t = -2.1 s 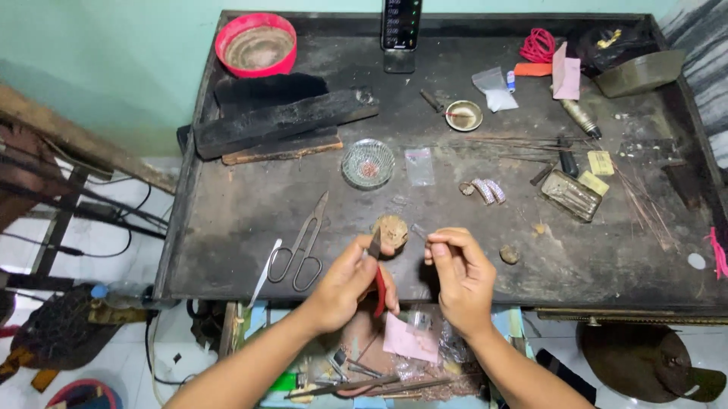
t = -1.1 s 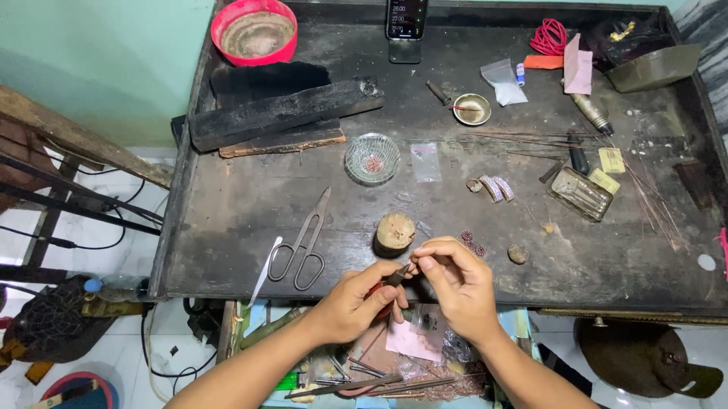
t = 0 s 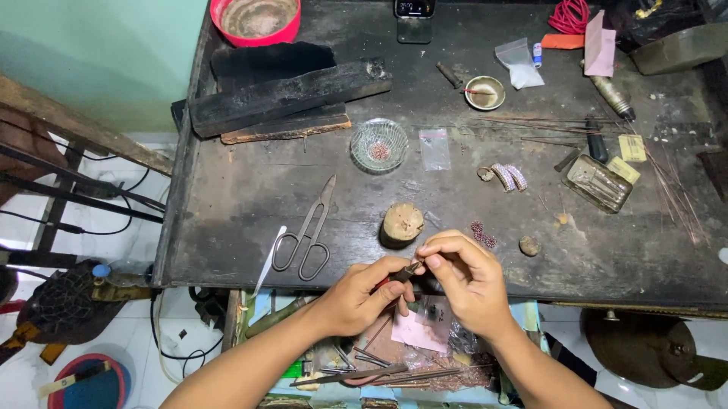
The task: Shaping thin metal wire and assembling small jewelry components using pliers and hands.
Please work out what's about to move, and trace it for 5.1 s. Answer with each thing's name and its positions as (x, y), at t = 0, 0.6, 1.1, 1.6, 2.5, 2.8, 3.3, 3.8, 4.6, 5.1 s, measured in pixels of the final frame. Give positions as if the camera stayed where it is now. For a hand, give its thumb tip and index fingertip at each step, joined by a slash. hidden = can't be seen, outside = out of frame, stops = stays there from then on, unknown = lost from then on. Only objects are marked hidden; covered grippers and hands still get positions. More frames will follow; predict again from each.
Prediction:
red-handled pliers: (396, 278) (394, 279) (395, 280) (397, 289) (397, 290) (397, 291) (399, 295) (398, 295) (399, 296) (397, 306)
short thin wire piece: (416, 262) (414, 263) (413, 268) (416, 283) (416, 286) (416, 286) (417, 292) (417, 293) (418, 294) (417, 306)
left hand: (402, 286)/(417, 270) (402, 288)/(418, 273) (402, 285)/(419, 277) (404, 291)/(416, 288) (402, 289)/(412, 295) (402, 299)/(404, 304) (406, 303)/(399, 311) (407, 302)/(410, 308) (409, 300)/(394, 314) (409, 316)/(379, 319)
right hand: (430, 256)/(421, 255) (429, 261)/(421, 260) (424, 262)/(420, 264) (431, 271)/(425, 255) (426, 276)/(428, 260) (432, 275)/(426, 289) (428, 283)/(428, 302) (423, 281)/(430, 302) (426, 280)/(426, 309) (427, 296)/(437, 319)

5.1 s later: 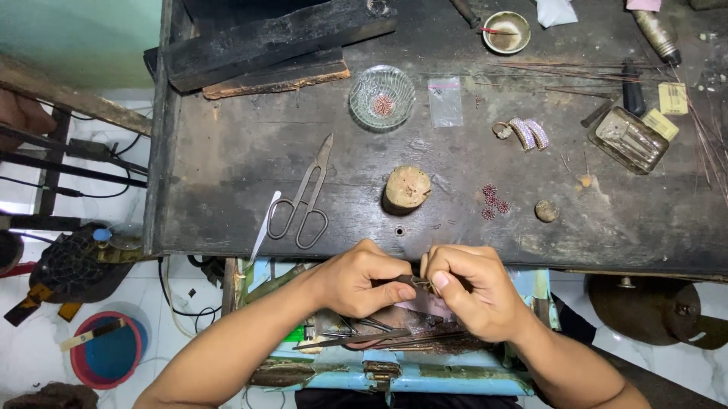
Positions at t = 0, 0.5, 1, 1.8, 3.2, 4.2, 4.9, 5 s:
red-handled pliers: (400, 279) (398, 276) (400, 273) (398, 267) (400, 265) (399, 268) stops
short thin wire piece: (422, 281) (418, 276) (419, 272) (420, 265) (421, 262) (420, 267) (422, 275) (421, 275)
left hand: (414, 291)/(381, 292) (406, 281)/(402, 292) (412, 280)/(414, 284) (410, 272)/(410, 278) (411, 271)/(404, 286) (412, 273)/(402, 286) stops
right hand: (434, 271)/(444, 294) (438, 264)/(422, 272) (432, 265)/(426, 267) (433, 250)/(431, 268) (431, 253)/(432, 272) (428, 255)/(433, 276) (427, 263)/(429, 284) (426, 263)/(430, 284)

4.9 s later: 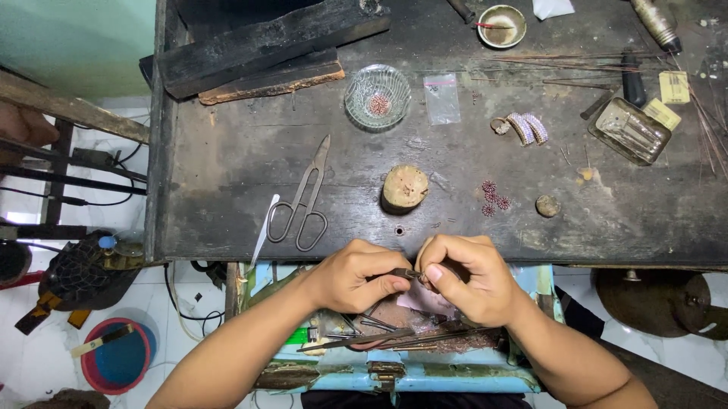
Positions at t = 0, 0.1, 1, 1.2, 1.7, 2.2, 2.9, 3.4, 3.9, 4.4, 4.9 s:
red-handled pliers: (399, 273) (399, 273) (394, 291) (395, 292) (392, 285) (397, 290) (400, 286) (401, 271) (400, 264) (400, 262) (397, 283)
short thin wire piece: (421, 275) (420, 275) (416, 294) (416, 297) (411, 290) (414, 294) (416, 288) (418, 271) (419, 260) (419, 260) (411, 285)
left hand: (410, 277)/(402, 287) (410, 277)/(402, 287) (404, 306)/(381, 302) (403, 307)/(377, 301) (403, 293)/(394, 303) (411, 297)/(401, 304) (413, 291)/(403, 294) (412, 280)/(417, 272) (408, 269)/(419, 254) (405, 267)/(417, 254) (414, 288)/(401, 286)
right hand: (425, 263)/(429, 284) (425, 262)/(429, 284) (427, 290)/(434, 300) (425, 292)/(435, 302) (423, 287)/(419, 285) (427, 287)/(422, 292) (425, 283)/(425, 288) (429, 270)/(431, 269) (424, 259)/(435, 259) (420, 261)/(429, 264) (416, 283)/(419, 282)

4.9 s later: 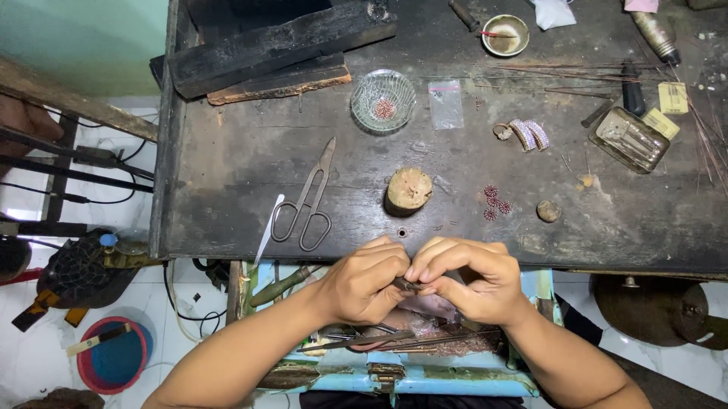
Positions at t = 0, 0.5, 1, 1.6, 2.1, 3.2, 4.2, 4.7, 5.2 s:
red-handled pliers: (399, 283) (402, 295) (402, 298) (402, 297) (404, 297) (403, 283) (372, 228) (373, 228) (356, 222)
short thin wire piece: (413, 285) (413, 297) (414, 302) (413, 298) (414, 299) (415, 286) (447, 222) hidden hidden
left hand: (416, 288)/(403, 286) (416, 299)/(399, 299) (419, 294)/(397, 300) (411, 283)/(398, 293) (414, 287)/(401, 295) (412, 273)/(407, 275) (386, 232)/(388, 221) (387, 231)/(388, 220) (366, 222)/(375, 223)
right hand: (418, 282)/(422, 282) (423, 297)/(427, 299) (421, 301)/(426, 304) (416, 301)/(422, 296) (416, 299)/(420, 300) (424, 290)/(426, 287) (457, 223)/(457, 217) (454, 227)/(455, 225) (458, 225)/(463, 216)

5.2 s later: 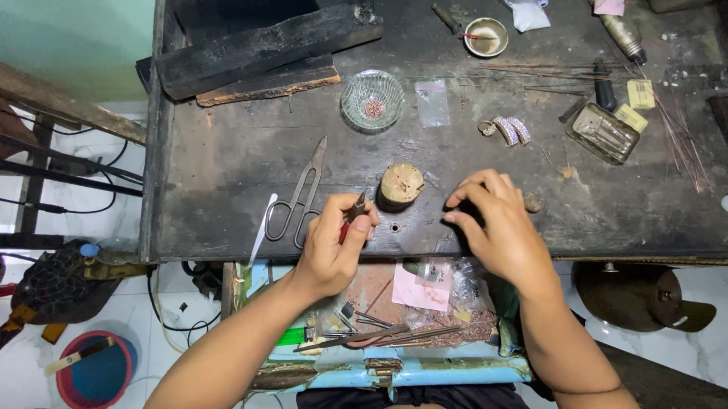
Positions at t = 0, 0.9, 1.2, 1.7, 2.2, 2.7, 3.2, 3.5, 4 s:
red-handled pliers: (353, 216) (374, 224) (385, 230) (390, 244) (390, 245) (392, 250) stops
short thin wire piece: hidden (397, 208) (410, 207) (407, 234) (406, 237) (409, 242) (409, 245) stops
left hand: (363, 215)/(371, 217) (382, 227)/(398, 222) (389, 235)/(404, 233) (396, 251)/(413, 241) (391, 249)/(409, 244) (395, 252)/(409, 246) (397, 251)/(412, 248) (397, 253)/(411, 251) (393, 256)/(406, 255)
right hand: (449, 218)/(454, 210) (412, 202)/(407, 200) (426, 202)/(418, 203) (416, 225)/(415, 230) (415, 227)/(413, 235) (419, 233)/(417, 218) (417, 236)/(421, 216) (417, 238)/(420, 217) (427, 233)/(413, 240)

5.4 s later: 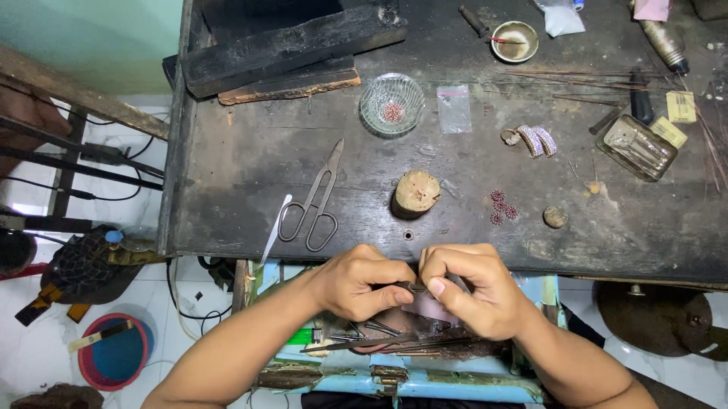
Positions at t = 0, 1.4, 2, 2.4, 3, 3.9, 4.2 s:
red-handled pliers: (399, 285) (404, 274) (404, 269) (403, 269) (402, 271) (402, 279) (401, 286)
short thin wire piece: (420, 287) (422, 274) (423, 267) (422, 268) (421, 271) (422, 281) (421, 287)
left hand: (409, 297)/(410, 291) (416, 281)/(418, 277) (414, 281)/(424, 272) (410, 278)/(419, 271) (412, 279)/(413, 279) (413, 289)/(406, 290) (409, 296)/(421, 291)
right hand: (429, 279)/(438, 294) (430, 255)/(432, 275) (430, 257)/(438, 275) (428, 257)/(436, 274) (432, 259)/(436, 279) (429, 267)/(438, 289) (427, 278)/(437, 297)

